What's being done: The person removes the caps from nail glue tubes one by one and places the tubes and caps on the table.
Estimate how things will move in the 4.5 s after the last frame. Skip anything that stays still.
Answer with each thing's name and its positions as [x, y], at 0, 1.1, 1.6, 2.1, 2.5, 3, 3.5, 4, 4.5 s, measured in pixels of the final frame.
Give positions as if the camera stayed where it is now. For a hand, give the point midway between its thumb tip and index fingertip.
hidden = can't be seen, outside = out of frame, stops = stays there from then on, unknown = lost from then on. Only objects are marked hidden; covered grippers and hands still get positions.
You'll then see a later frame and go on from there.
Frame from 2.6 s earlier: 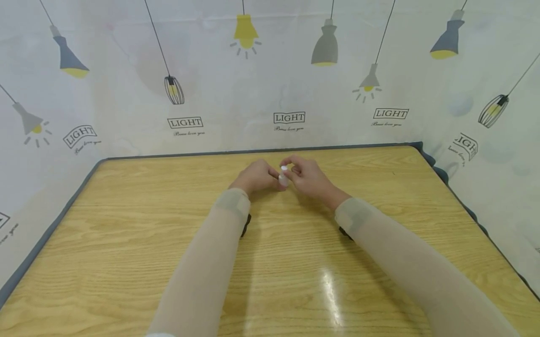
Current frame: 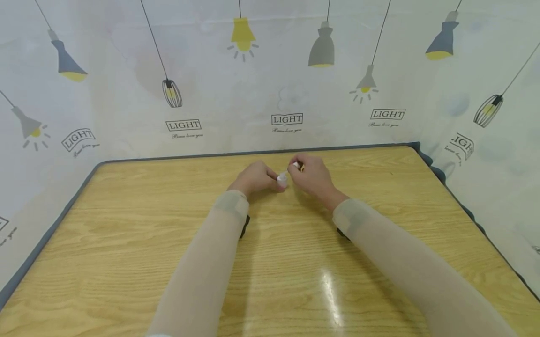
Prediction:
white cap with brush: [295, 166] [301, 162] [297, 153] [294, 159] [292, 166] [293, 175] stops
right hand: [291, 167] [296, 162] [294, 155] [292, 160] [292, 168] [292, 177] stops

